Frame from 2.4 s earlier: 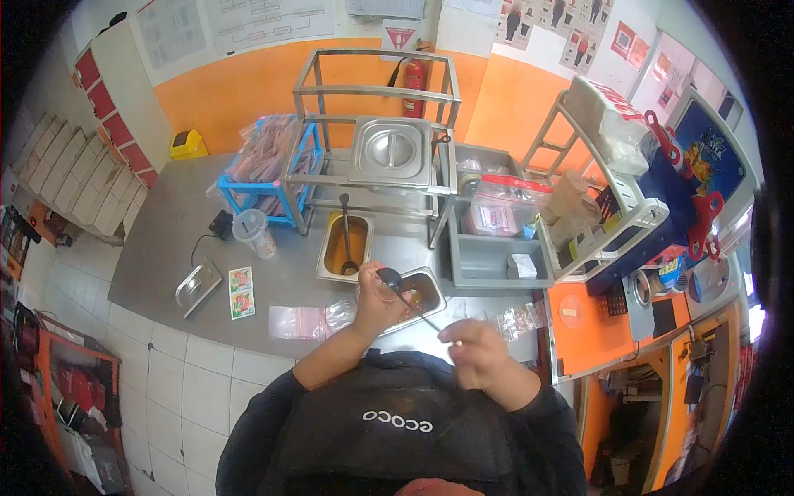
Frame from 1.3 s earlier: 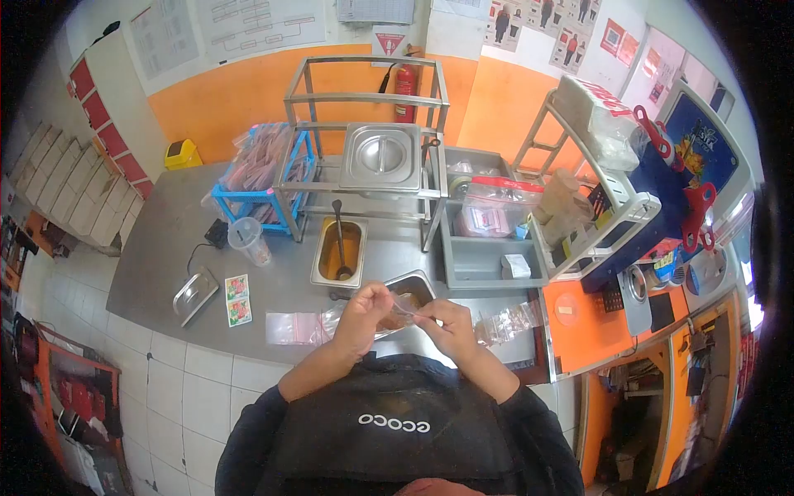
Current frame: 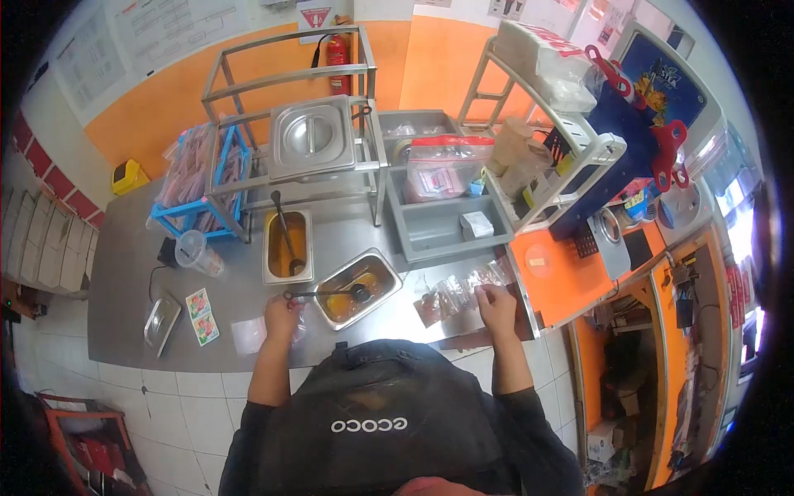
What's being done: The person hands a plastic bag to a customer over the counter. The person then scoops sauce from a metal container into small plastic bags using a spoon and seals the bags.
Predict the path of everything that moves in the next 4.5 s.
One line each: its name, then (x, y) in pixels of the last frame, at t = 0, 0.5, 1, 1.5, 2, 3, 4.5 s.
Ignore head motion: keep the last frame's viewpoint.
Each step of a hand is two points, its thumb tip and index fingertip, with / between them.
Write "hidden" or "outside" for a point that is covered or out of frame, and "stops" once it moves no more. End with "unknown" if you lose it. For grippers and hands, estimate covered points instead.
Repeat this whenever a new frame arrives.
black long-handled spoon: (329, 294) (329, 294) (329, 294) (329, 294) (329, 294) (347, 291) (373, 319)
small clear zip bag: (295, 320) (282, 322) (325, 313) (334, 313) (329, 321) (303, 316) (311, 316)
left hand: (302, 307)/(293, 305) (273, 310)/(271, 314) (325, 323)/(315, 322) (333, 327)/(325, 329) (344, 330)/(325, 309) (314, 310)/(315, 307) (328, 317)/(323, 315)
right hand: (478, 290)/(482, 288) (368, 318)/(366, 308) (333, 333)/(342, 327) (348, 319)/(362, 317) (340, 312)/(347, 307) (347, 281)/(346, 275) (375, 323)/(365, 307)

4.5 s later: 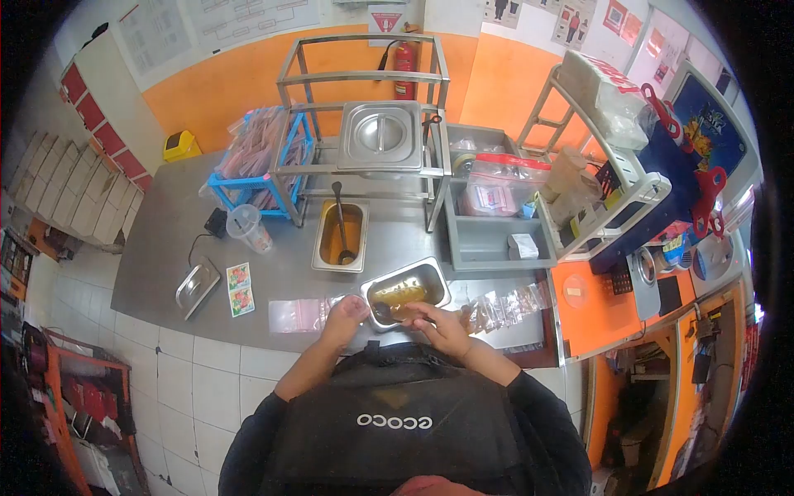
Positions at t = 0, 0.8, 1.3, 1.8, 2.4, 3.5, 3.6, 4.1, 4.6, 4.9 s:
black long-handled spoon: (414, 317) (416, 301) (432, 290) (447, 269) (441, 279) (411, 297) (411, 298) (424, 290) (387, 292) (371, 292)
small clear zip bag: (354, 306) (353, 305) (348, 307) (388, 285) (394, 273) (389, 278) (389, 278) (389, 278) (392, 299) (398, 297)
left hand: (369, 310)/(365, 307) (369, 306)/(364, 300) (372, 313)/(350, 296) (406, 296)/(387, 276) (415, 286)/(393, 252) (414, 284)/(389, 252) (414, 285)/(388, 252) (407, 285)/(385, 262) (406, 307)/(381, 283) (388, 284)/(389, 281)
right hand: (417, 322)/(410, 305) (463, 299)/(458, 291) (480, 288)/(478, 282) (519, 273)/(512, 260) (518, 294)/(520, 270) (459, 344)/(460, 340) (458, 344)/(459, 341) (484, 330)/(492, 317) (404, 308)/(404, 294) (418, 299)/(418, 295)

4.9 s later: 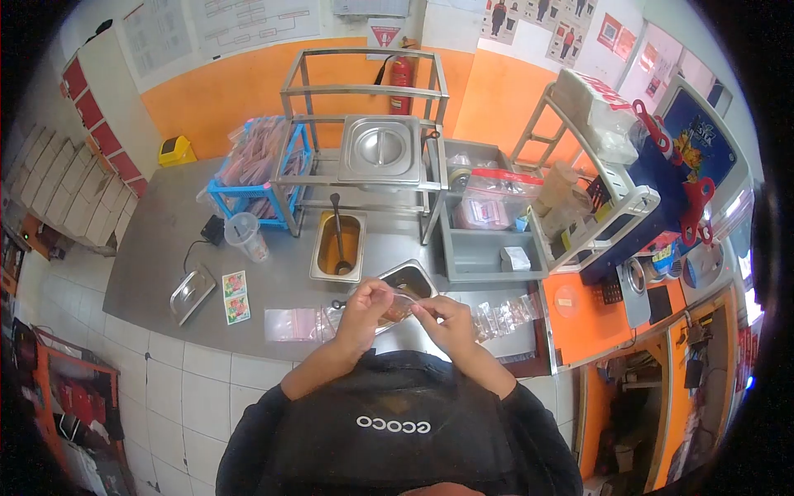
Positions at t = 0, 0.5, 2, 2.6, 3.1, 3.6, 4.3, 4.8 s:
black long-handled spoon: (360, 304) (360, 304) (360, 304) (360, 304) (360, 304) (360, 304) (378, 293) (425, 302)
small clear zip bag: (397, 306) (411, 318) hidden (475, 317) stops
small clear zip bag: hidden hidden (315, 313) (375, 332) (408, 317) (403, 316) (288, 303) (356, 313)
left hand: (388, 294)/(389, 290) (411, 319)/(409, 316) (306, 316)/(304, 309) (359, 321)/(354, 324) (398, 323)/(390, 323) (400, 325)/(395, 300) (311, 298)/(305, 293) (366, 315)/(364, 312)
right hand: (416, 308)/(417, 304) (418, 322)/(416, 320) (431, 315)/(429, 306) (389, 336)/(390, 335) (416, 322)/(418, 321) (404, 315)/(406, 308) (358, 304)/(355, 292) (433, 316)/(428, 309)

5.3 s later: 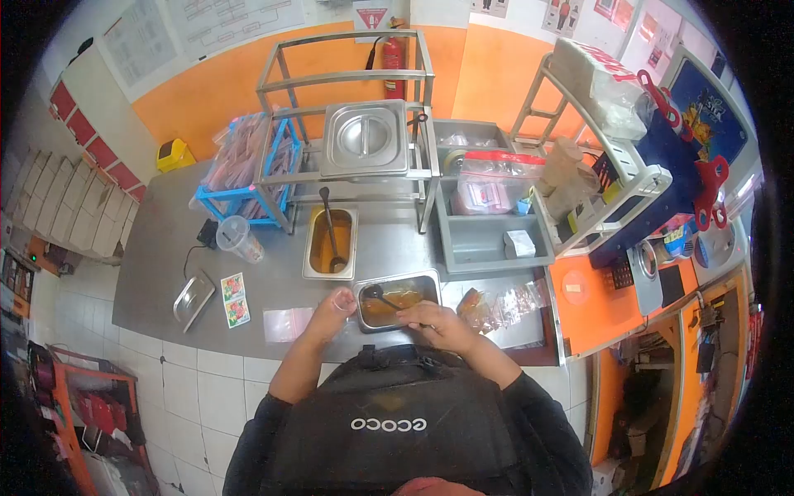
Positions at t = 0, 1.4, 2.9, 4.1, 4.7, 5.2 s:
black long-handled spoon: (397, 309) (394, 326) (419, 302) (404, 307) (398, 315) (407, 299)
metal pan of chunky sauce: (398, 301) (400, 294) (397, 298) (398, 296) (397, 297) (393, 285)
right hand: (412, 328)/(402, 321) (415, 346)/(390, 342) (428, 305)/(424, 293) (419, 324)/(409, 314) (411, 309)/(402, 297) (450, 285)/(448, 276)

